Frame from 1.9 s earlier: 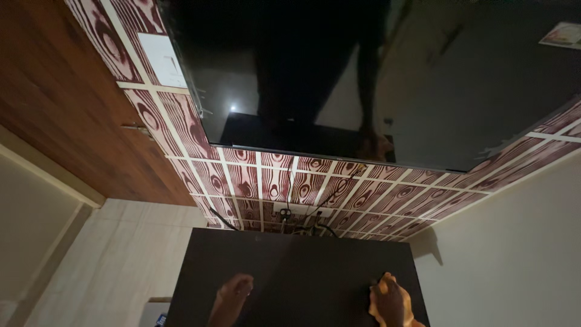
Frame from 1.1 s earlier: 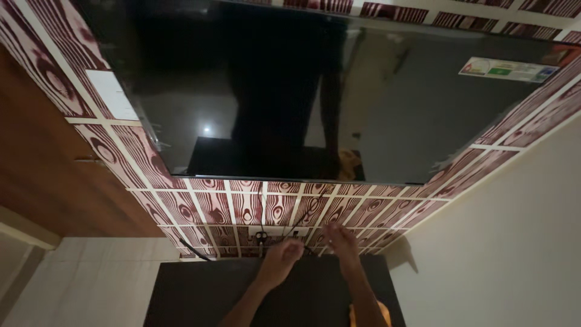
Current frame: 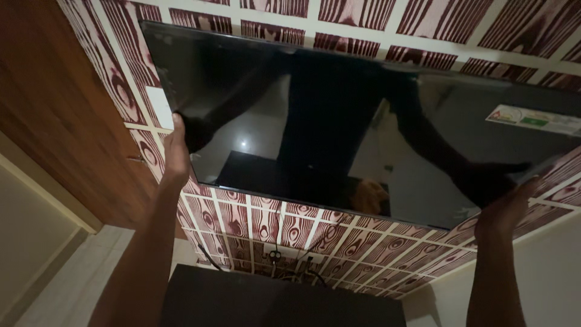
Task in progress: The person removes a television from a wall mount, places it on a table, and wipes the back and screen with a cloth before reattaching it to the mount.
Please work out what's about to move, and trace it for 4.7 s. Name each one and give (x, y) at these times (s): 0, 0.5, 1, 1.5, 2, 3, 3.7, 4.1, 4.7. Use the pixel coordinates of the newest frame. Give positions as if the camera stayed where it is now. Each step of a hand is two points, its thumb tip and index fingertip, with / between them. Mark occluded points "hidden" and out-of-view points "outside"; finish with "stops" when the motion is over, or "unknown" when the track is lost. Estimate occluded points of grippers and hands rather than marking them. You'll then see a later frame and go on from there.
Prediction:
black flat-screen television: (338, 136) (347, 112) (336, 150) (322, 232) outside outside outside outside outside
left hand: (175, 118)/(189, 136) (168, 98)/(190, 108) (132, 151)/(133, 143) (132, 219)/(153, 202) (144, 286)/(175, 280) (150, 301)/(166, 290) (159, 309)/(170, 297) outside/(160, 326) outside/(161, 311)
right hand: (537, 181)/(522, 174) (574, 171)/(551, 154) outside/(557, 187) (541, 277)/(519, 260) outside/(483, 324) outside outside outside outside

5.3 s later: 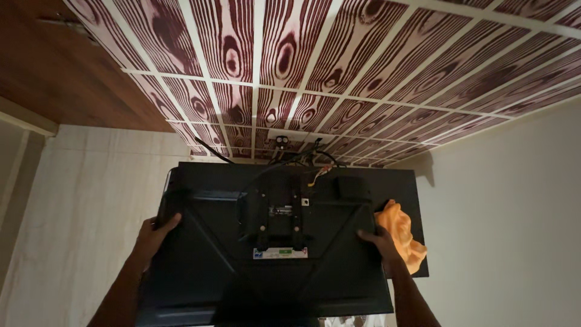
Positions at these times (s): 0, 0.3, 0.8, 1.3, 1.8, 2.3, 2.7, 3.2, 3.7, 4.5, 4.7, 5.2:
black flat-screen television: (271, 245) (267, 240) (274, 236) (277, 218) (277, 220) (276, 233) (281, 226) stops
orange cloth: (401, 236) (401, 236) (401, 236) (401, 236) (401, 236) (401, 236) (401, 236) (401, 236) (409, 232) (244, 208) (239, 211) (216, 210)
left hand: (179, 218)/(172, 222) (175, 214)/(171, 219) (193, 220)/(170, 222) (198, 204)/(165, 203) (217, 214)/(177, 204) (278, 256)/(259, 218) (284, 251)/(263, 218) (321, 261)/(296, 230) (322, 267)/(296, 241) (237, 268)/(192, 256) (219, 277)/(173, 260) (210, 270)/(163, 252)
right hand: (360, 235)/(369, 225) (357, 219)/(371, 215) (365, 219)/(380, 216) (364, 202)/(379, 197) (340, 218)/(373, 202) (295, 247)/(309, 220) (330, 243)/(340, 216) (362, 235)/(369, 211) (395, 245)/(391, 228) (256, 220)/(239, 201) (235, 223)/(227, 200) (220, 222)/(201, 211)

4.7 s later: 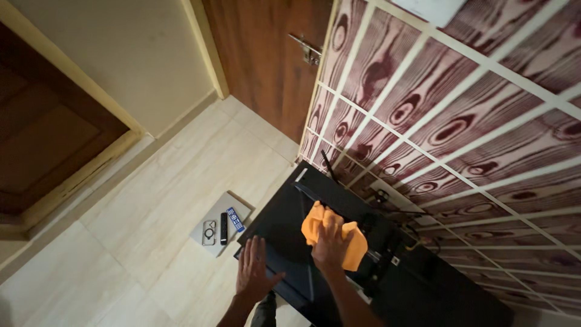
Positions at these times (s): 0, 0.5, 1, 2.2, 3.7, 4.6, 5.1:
orange cloth: (333, 234) (322, 224) (339, 194) (325, 177) (302, 233) (327, 221) (326, 255)
left hand: (285, 276)/(262, 237) (285, 265)/(264, 226) (290, 270)/(274, 229) (296, 270)/(286, 230) (281, 249)/(275, 215) (297, 285)/(285, 250) (310, 272)/(297, 238)
right hand: (317, 242)/(323, 220) (309, 233)/(303, 215) (330, 208)/(327, 189) (318, 180)/(312, 166) (283, 259)/(285, 236) (317, 242)/(313, 228) (341, 286)/(331, 270)

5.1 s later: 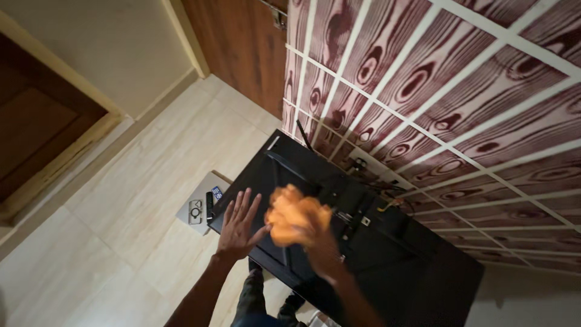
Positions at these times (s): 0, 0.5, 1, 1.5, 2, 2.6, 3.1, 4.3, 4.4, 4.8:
orange cloth: (297, 216) (334, 202) (393, 247) (388, 258) (388, 258) (388, 258) (388, 258) (388, 258) (388, 258) (394, 253)
black power cord: hidden hidden hidden (305, 166) (316, 135) stops
AV cable with red and yellow plugs: (392, 204) (392, 204) (392, 204) (391, 200) (387, 198) (394, 200) (391, 198) (409, 195) (393, 189) (393, 189)
left hand: (270, 228)/(258, 196) (304, 229)/(297, 194) (323, 186)/(325, 170) (306, 167)/(302, 164) (321, 180)/(322, 162) (352, 223)/(342, 184) (353, 224)/(347, 186) (355, 236)/(351, 196) (355, 236)/(351, 196) (345, 248)/(338, 206)
right hand: (306, 243)/(296, 227) (324, 218)/(320, 196) (382, 240)/(392, 231) (382, 218)/(385, 214) (378, 217)/(378, 209) (375, 215)/(377, 214) (374, 216)/(379, 212) (412, 197)/(428, 183) (400, 211)/(417, 195) (387, 254)/(392, 235)

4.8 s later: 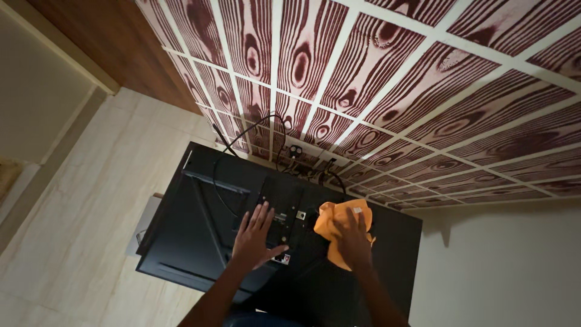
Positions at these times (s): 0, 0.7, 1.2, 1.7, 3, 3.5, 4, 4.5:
orange cloth: (344, 231) (308, 193) (290, 211) (313, 181) (305, 167) (286, 173) (274, 202) (288, 186)
left hand: (288, 247)/(272, 207) (285, 261)/(255, 214) (285, 257)/(254, 212) (283, 257)/(254, 211) (282, 263)/(250, 212) (278, 256)/(234, 217) stops
right hand: (333, 236)/(333, 217) (301, 202)/(302, 191) (276, 230)/(279, 206) (296, 191)/(308, 172) (288, 176)/(297, 161) (264, 174)/(271, 156) (253, 220)/(245, 202) (288, 189)/(272, 181)

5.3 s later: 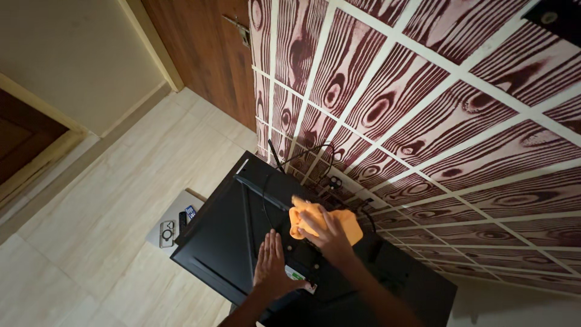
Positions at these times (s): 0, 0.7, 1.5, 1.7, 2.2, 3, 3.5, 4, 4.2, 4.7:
orange cloth: (323, 224) (334, 214) (308, 214) (326, 187) (307, 209) (228, 214) (288, 220) (276, 230) (277, 231) (303, 217)
black power cord: (290, 159) (290, 159) (290, 159) (290, 159) (290, 159) (290, 159) (274, 148) (286, 166) (286, 166) hidden
left hand: (309, 285)/(275, 233) (310, 287)/(275, 233) (307, 283)/(272, 236) (304, 282)/(273, 231) (258, 257)/(233, 210) (234, 247)/(218, 210) (255, 222)/(251, 212) (271, 223)/(276, 214) (268, 229)/(273, 217) (290, 214)/(292, 217)
right hand: (313, 231)/(303, 224) (325, 225)/(311, 214) (305, 222)/(286, 217) (326, 203)/(312, 187) (286, 219)/(290, 195) (228, 218)/(233, 205) (298, 215)/(313, 205) (287, 219)/(303, 211) (272, 214)/(292, 208) (314, 200)/(316, 194)

